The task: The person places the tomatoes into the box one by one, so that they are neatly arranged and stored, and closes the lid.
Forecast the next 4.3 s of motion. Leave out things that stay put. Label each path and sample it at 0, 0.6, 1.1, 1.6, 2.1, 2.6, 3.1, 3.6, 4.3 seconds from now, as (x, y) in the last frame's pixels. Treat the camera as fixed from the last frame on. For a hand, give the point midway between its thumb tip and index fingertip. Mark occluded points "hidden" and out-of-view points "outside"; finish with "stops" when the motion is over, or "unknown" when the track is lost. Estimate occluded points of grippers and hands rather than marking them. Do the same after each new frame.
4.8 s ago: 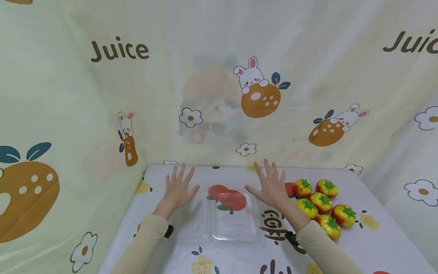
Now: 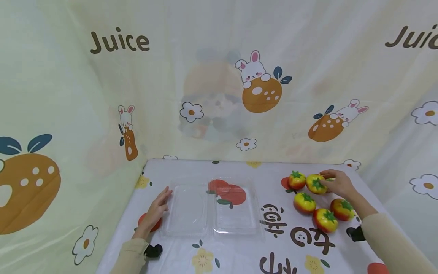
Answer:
yellow-red tomato: (316, 183) (288, 169) (251, 172) (227, 183) (224, 186) stops
right hand: (322, 177) (296, 162) (260, 165) (237, 177) (234, 181) (234, 181) (235, 182) (240, 181) (280, 162)

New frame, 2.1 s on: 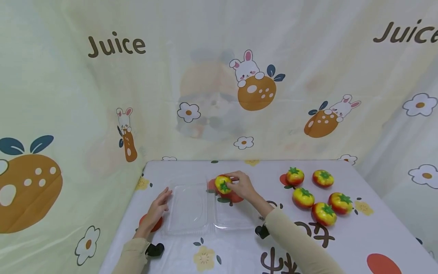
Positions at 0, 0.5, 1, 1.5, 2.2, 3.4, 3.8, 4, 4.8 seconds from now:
yellow-red tomato: (295, 177) (295, 177) (295, 177) (295, 177) (295, 177) (293, 177) (291, 177) (290, 176) (265, 160)
right hand: (232, 178) (233, 179) (233, 180) (238, 179) (277, 158) (304, 169) (302, 168) (301, 168) (276, 152)

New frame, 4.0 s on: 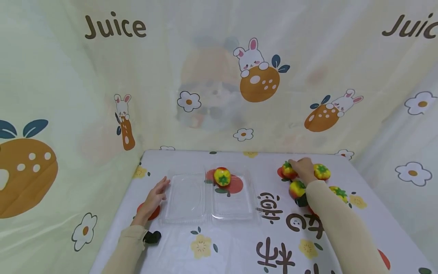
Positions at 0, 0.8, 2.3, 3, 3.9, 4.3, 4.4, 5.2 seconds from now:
yellow-red tomato: (289, 170) (265, 154) (228, 180) (224, 188) (223, 191) stops
right hand: (299, 162) (276, 146) (234, 172) (231, 182) (230, 184) (234, 181) (236, 178) (275, 154)

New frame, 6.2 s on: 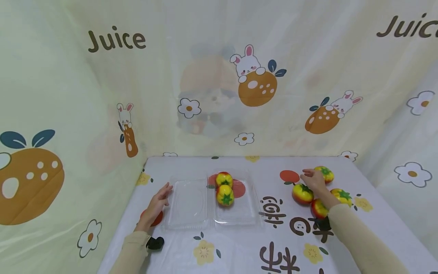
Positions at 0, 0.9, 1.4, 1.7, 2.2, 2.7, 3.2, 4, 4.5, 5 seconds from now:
yellow-red tomato: (302, 194) (302, 194) (298, 196) (299, 196) (296, 191) (289, 178) (277, 173) (243, 183) (229, 201) (226, 208)
right hand: (306, 173) (305, 181) (304, 184) (303, 186) (301, 181) (294, 170) (285, 165) (252, 175) (239, 192) (235, 201)

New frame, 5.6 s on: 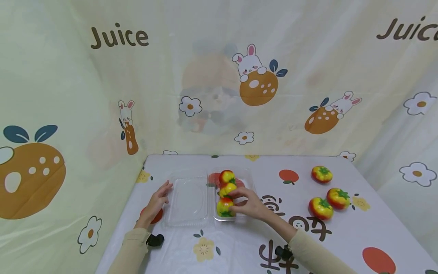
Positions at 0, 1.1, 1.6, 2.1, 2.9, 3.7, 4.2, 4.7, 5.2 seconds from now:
yellow-red tomato: (322, 174) (322, 174) (322, 174) (316, 174) (310, 172) (291, 166) (259, 167) (245, 174) (242, 178)
right hand: (236, 199) (307, 155) (331, 163) (333, 169) (323, 165) (299, 160) (268, 161) (253, 168) (249, 172)

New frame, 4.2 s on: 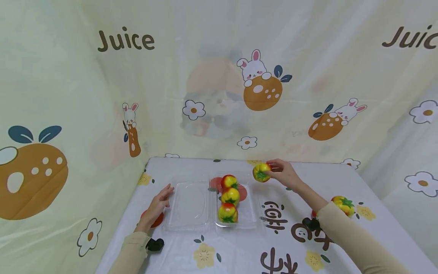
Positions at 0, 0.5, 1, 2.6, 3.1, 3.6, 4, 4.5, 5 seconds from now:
yellow-red tomato: (261, 172) (248, 179) (245, 183) stops
yellow-red tomato: (343, 205) (343, 205) (343, 205) (343, 205) (343, 205) (340, 206) (341, 205) (331, 199) (319, 192)
right hand: (271, 166) (256, 173) (252, 177) (318, 171) (350, 188) (348, 194) (349, 195) unknown

